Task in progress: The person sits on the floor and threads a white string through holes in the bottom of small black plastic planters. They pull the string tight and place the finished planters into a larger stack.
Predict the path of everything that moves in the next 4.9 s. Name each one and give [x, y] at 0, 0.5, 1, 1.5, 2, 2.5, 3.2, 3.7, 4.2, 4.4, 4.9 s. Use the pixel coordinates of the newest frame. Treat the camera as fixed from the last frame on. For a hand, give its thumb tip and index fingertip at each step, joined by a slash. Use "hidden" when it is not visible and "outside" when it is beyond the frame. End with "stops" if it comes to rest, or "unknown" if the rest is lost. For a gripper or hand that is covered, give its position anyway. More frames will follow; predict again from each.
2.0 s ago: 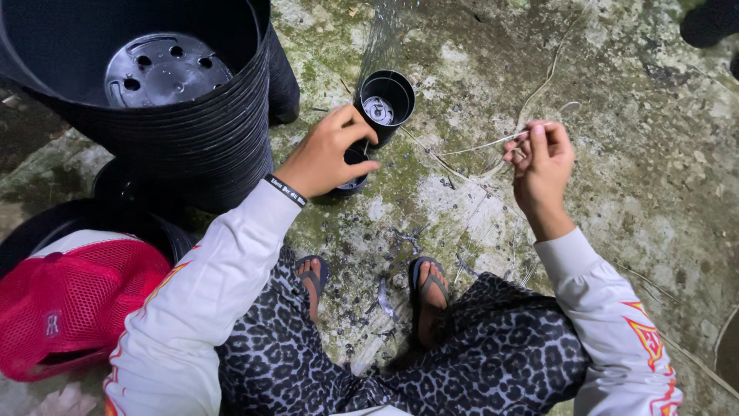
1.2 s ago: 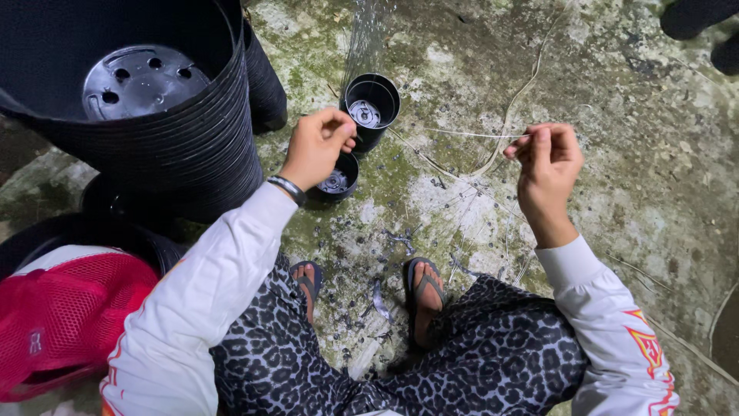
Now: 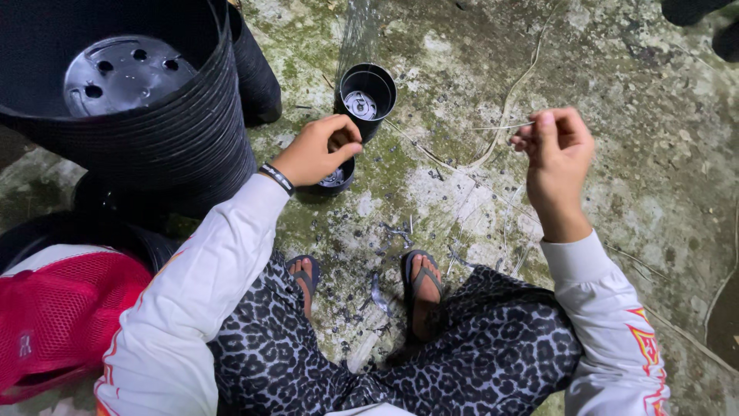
small black plastic planter: [333, 174] [333, 174] [333, 174] [333, 174] [333, 174] [333, 174] [333, 162] [338, 150] [398, 200] [408, 245] [399, 277]
thin white wire hanger: [497, 127] [412, 157] [401, 144] [398, 147] [398, 147] [401, 142] [430, 147] [467, 116] [560, 48] [533, 53] [415, 148]
left hand: [358, 148]/[354, 142] [405, 182]/[405, 163] [404, 174]/[400, 161] [396, 160]/[395, 172] [393, 161]/[397, 173] [398, 151]/[397, 171] [339, 187]/[340, 189] [347, 177]/[351, 177] [394, 238]/[397, 235] [416, 284]/[418, 282] [442, 292]/[442, 296]
right hand: [548, 113]/[537, 121] [421, 149]/[417, 153] [408, 138]/[404, 140] [406, 138]/[402, 142] [403, 136]/[399, 140] [409, 132]/[405, 136] [440, 150]/[437, 147] [466, 120]/[464, 117] [644, 48]/[635, 55] [652, 55]/[656, 46] [643, 73]/[655, 63]

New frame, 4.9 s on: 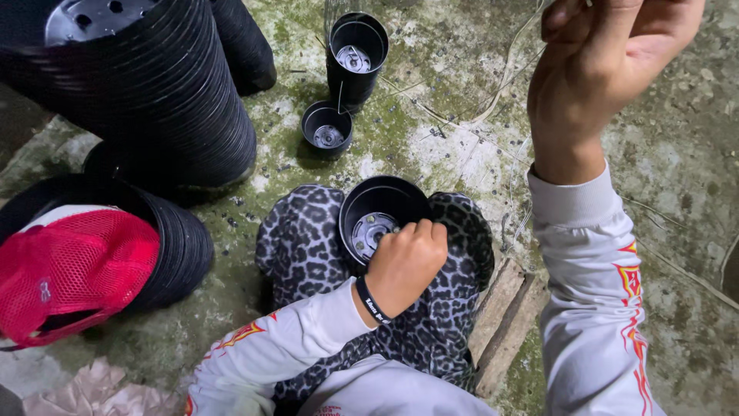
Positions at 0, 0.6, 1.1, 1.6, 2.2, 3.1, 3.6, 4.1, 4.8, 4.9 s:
small black plastic planter: [383, 220] [385, 226] [387, 218] [387, 216] [387, 216] [387, 216] [387, 214] [373, 224] [408, 167] [412, 145]
thin white wire hanger: [398, 90] [403, 105] [416, 103] [481, 54] [382, 184] [384, 180] [399, 115] [383, 61] [374, 50] [273, 48]
left hand: [430, 238]/[429, 242] [379, 283]/[385, 276] [350, 261]/[362, 260] [310, 187]/[314, 164] [309, 186]/[317, 184] [321, 196]/[325, 196] [356, 182]/[339, 178] [347, 172]/[321, 185] [392, 88]/[360, 101] [399, 73]/[369, 87]
right hand: outside outside/[588, 22] outside/[590, 24] [576, 9]/[583, 16] [437, 182]/[429, 161] [450, 177]/[444, 174] [463, 167]/[450, 166] [448, 179]/[445, 170] [481, 127]/[480, 109] [484, 103]/[482, 83]

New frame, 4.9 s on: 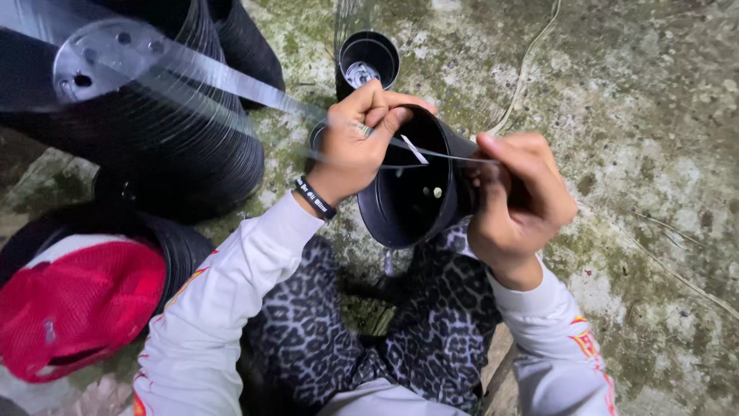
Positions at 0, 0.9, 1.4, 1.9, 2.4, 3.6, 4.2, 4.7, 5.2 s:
small black plastic planter: [416, 177] [393, 206] [393, 206] [391, 202] [391, 201] [398, 171] [396, 166] [401, 165] [404, 163]
thin white wire hanger: [266, 98] [242, 187] [245, 208] [243, 207] [232, 157] [346, 49] [349, 45] [348, 52] [355, 51]
left hand: [400, 111]/[369, 127] [389, 141]/[396, 142] [392, 142]/[400, 142] [391, 140]/[397, 139] [390, 141]/[391, 147] [371, 128]/[370, 129] stops
right hand: [490, 156]/[487, 137] [451, 160]/[444, 142] [443, 165]/[436, 149] [437, 163]/[431, 146] [431, 149]/[423, 137] [421, 150]/[437, 107] [426, 146]/[420, 121] [424, 139]/[422, 127] [428, 135]/[430, 128]

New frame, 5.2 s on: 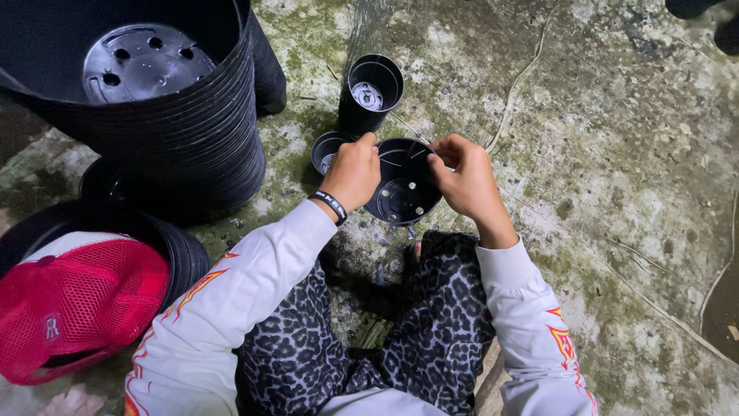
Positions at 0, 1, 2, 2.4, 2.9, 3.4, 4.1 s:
small black plastic planter: [403, 181] [406, 187] [410, 188] [407, 183] [405, 175] [404, 186] [392, 219]
thin white wire hanger: [367, 75] [370, 77] [374, 74] [378, 65] [381, 69] [372, 63] [457, 93]
left hand: [377, 146]/[374, 150] [383, 153]/[380, 154] [385, 151]/[384, 150] [382, 149]/[379, 149] [385, 138]/[378, 137] [381, 125]/[373, 132] [437, 232]/[425, 232]
right hand: [431, 156]/[432, 150] [426, 166]/[440, 158] [435, 153]/[442, 156] [443, 141]/[459, 130] [398, 209]/[398, 192] [436, 195]/[440, 178] [466, 227]/[446, 191]

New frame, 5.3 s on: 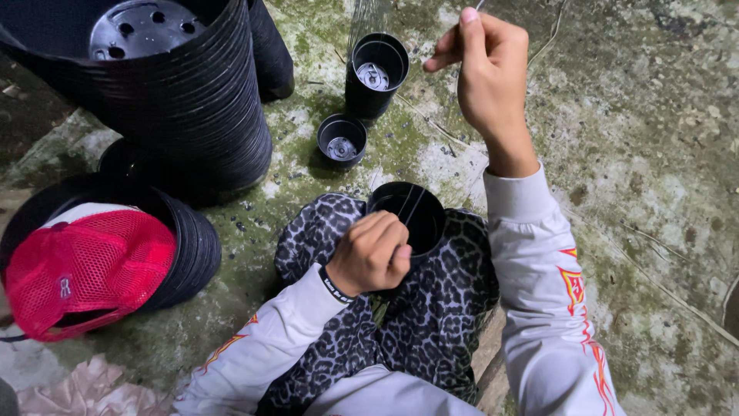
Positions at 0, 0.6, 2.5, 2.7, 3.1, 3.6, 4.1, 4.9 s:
small black plastic planter: [408, 220] [398, 211] [401, 220] [401, 220] [395, 218] [390, 232] [390, 230] [387, 224]
thin white wire hanger: [445, 110] [425, 114] [449, 145] [452, 137] [443, 130] [393, 109] [395, 121] [377, 133]
right hand: [469, 11]/[443, 47] [403, 229]/[411, 234] [456, 236]/[455, 247] [457, 229]/[454, 235] [449, 224]/[446, 223] [428, 221]/[428, 222] [422, 221]/[424, 222] [421, 218]/[419, 217]

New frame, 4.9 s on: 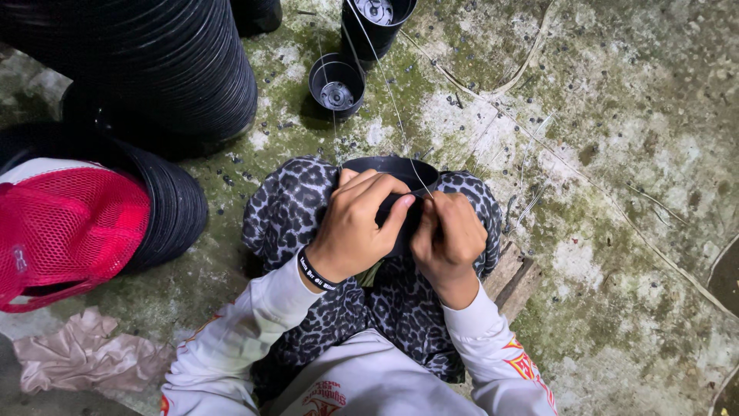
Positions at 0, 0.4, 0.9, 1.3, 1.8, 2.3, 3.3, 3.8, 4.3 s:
thin white wire hanger: [387, 87] [403, 88] [435, 68] [449, 79] [452, 77] [434, 72] [420, 70] [417, 77] [425, 73]
left hand: [408, 198]/[400, 197] [409, 195]/[401, 195] [410, 206]/[400, 203] [407, 209]/[400, 204] [408, 211]/[401, 207] [399, 207]/[393, 203] [402, 203]/[400, 206] [412, 189]/[405, 186] [416, 175]/[408, 176]
right hand: [433, 195]/[431, 195] [427, 196]/[426, 192] [432, 213]/[431, 206] [423, 225]/[425, 202] [416, 211]/[429, 209] [410, 211]/[419, 204] [404, 210]/[416, 201] [404, 214]/[408, 199] [404, 211]/[413, 202]

